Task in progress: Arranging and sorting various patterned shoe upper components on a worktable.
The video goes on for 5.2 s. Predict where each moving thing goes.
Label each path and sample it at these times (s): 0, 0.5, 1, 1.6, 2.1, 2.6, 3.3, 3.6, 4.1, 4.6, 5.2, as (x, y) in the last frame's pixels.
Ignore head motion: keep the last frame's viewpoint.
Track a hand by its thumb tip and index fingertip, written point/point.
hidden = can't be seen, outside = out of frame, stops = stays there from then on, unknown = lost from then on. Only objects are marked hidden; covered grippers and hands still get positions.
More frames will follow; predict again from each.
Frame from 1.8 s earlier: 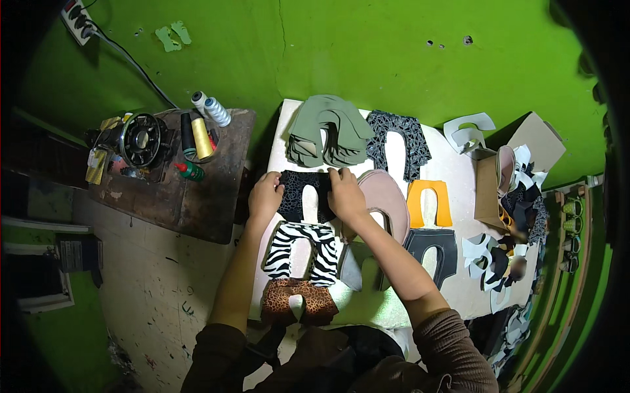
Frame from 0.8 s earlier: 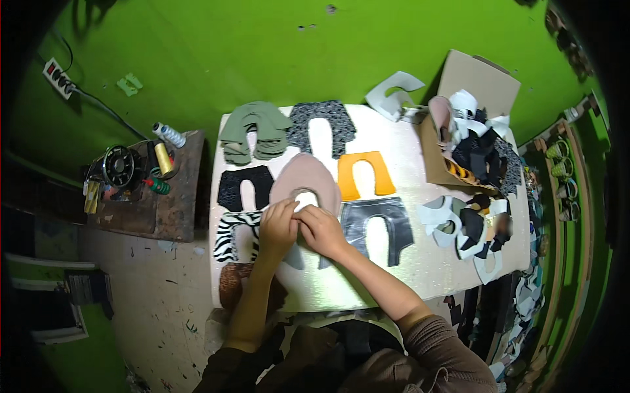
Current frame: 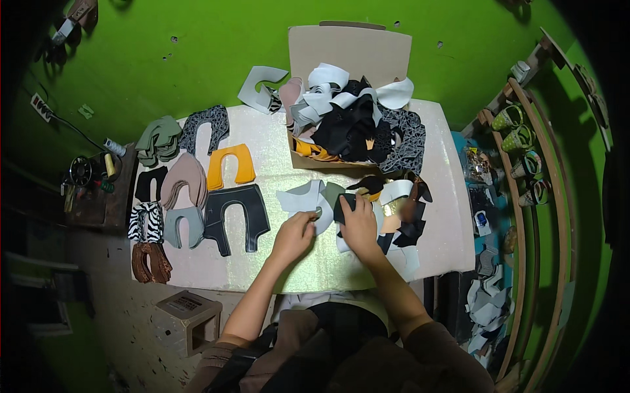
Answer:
black patterned shoe upper: (345, 206) (313, 206) (311, 196) (272, 239) (243, 229) (257, 219) (329, 239) (345, 243) (339, 231) (284, 234) (200, 248)
black patterned shoe upper: hidden (337, 243) (337, 243) (337, 243) (342, 226) (329, 203) hidden hidden hidden hidden hidden
left hand: (312, 224)/(314, 215) (306, 224)/(301, 207) (293, 221)/(296, 214) (276, 238)/(278, 238) (242, 215)/(254, 223) (258, 211)/(270, 208) (326, 229)/(335, 229) (337, 236)/(342, 241) (317, 231)/(323, 226) (271, 229)/(288, 225) (203, 235)/(223, 237)
right hand: (347, 220)/(345, 198) (323, 204)/(313, 219) (351, 195)/(336, 195) (284, 250)/(284, 222) (354, 216)/(367, 210) (355, 197)/(357, 195) (344, 250)/(341, 236) (357, 244)/(352, 225) (359, 228)/(350, 215) (317, 220)/(321, 200) (216, 235)/(218, 229)

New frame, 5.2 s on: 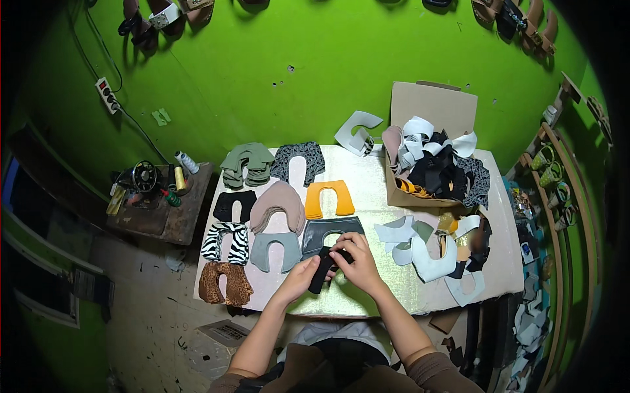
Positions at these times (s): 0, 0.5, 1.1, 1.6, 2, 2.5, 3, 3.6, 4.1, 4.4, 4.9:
black patterned shoe upper: (324, 265) (323, 252) (291, 227) (240, 208) (241, 198) (239, 199) stops
left hand: (319, 256)/(331, 260) (312, 243)/(328, 248) (268, 231)/(285, 227) (228, 214)/(233, 211) (229, 207)/(229, 200) (228, 210)/(225, 197) (227, 217)/(233, 212) (280, 265)/(285, 259) (349, 296)/(351, 283) (370, 286)/(369, 268) (403, 271)/(400, 256)
right hand: (334, 256)/(337, 250) (345, 259)/(341, 249) (318, 241)/(309, 231) (261, 213)/(259, 208) (260, 205)/(264, 192) (261, 213)/(262, 204) (257, 219)/(255, 213) (308, 267)/(302, 258) (371, 297)/(368, 287) (385, 287)/(385, 275) (417, 273)/(416, 262)

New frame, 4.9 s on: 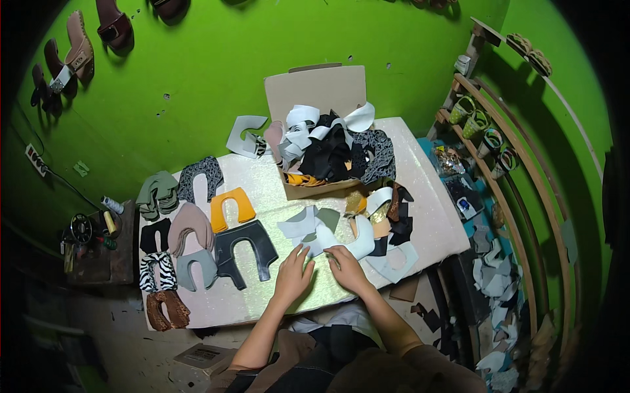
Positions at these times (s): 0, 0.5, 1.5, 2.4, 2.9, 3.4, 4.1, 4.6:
black patterned shoe upper: (402, 228) (395, 226) (378, 206) (375, 227) (374, 234) (310, 255) (249, 254) (210, 257)
left hand: (313, 263)/(307, 249) (373, 241)/(366, 229) (348, 229)/(327, 214) (370, 220)/(364, 225) (366, 228)/(357, 238) (299, 247)/(298, 255) (235, 253)/(241, 259) (191, 258)/(197, 264)
right hand: (331, 261)/(327, 251) (392, 227)/(400, 205) (383, 197)/(376, 196) (387, 219)/(381, 201) (372, 229)/(370, 222) (310, 249)/(310, 247) (265, 253)/(269, 245) (223, 252)/(221, 247)

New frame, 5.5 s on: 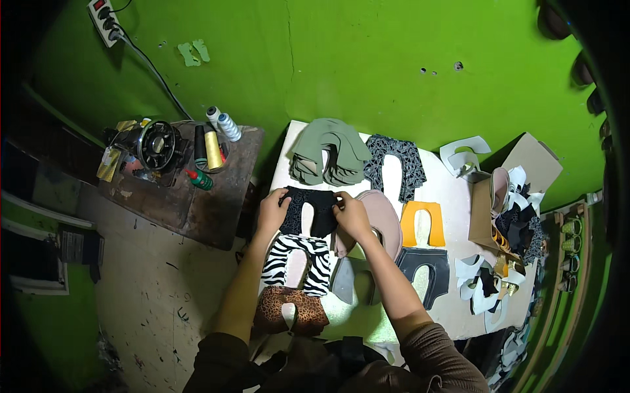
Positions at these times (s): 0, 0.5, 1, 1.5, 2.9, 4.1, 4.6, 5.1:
black patterned shoe upper: (487, 280) (487, 280) (487, 280) (487, 280) (469, 280) (507, 277) (472, 283) (482, 278)
black patterned shoe upper: hidden hidden hidden hidden (558, 325) (558, 325) (558, 325) (534, 309)
shiny gold shoe upper: (510, 287) (510, 287) (510, 287) (510, 287) (495, 262) (507, 292) (510, 293) (538, 308)
left hand: (289, 198)/(285, 191) (298, 210)/(301, 194) (327, 227)/(327, 212) (461, 286)/(460, 271) (462, 279)/(466, 270) (492, 280)/(490, 271) (472, 274)/(468, 260) (477, 279)/(475, 263)
right hand: (336, 206)/(337, 196) (316, 217)/(314, 200) (348, 242)/(345, 230) (449, 286)/(450, 279) (488, 285)/(491, 273) (519, 272)/(518, 266) (481, 294)/(486, 274) (498, 278)/(501, 272)

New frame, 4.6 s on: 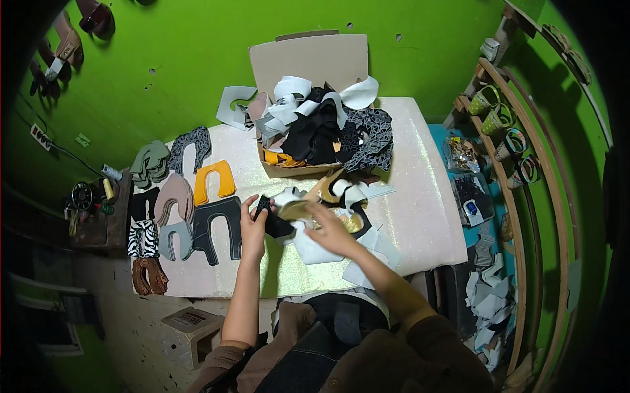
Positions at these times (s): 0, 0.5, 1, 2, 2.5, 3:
black patterned shoe upper: (270, 218) (254, 206) (293, 210) (296, 226) (292, 226) (240, 213)
shiny gold shoe upper: (303, 211) (271, 210) stops
left hand: (265, 209)/(257, 196) (251, 210)/(241, 194) (295, 215)/(289, 197) (279, 210)/(287, 192) (289, 225)/(289, 204) (225, 234)/(234, 218)
right hand: (307, 230)/(311, 205) (363, 207)/(366, 198) (359, 215)/(364, 207) (306, 215)/(304, 199) (310, 231)/(311, 221) (260, 214)/(257, 207)

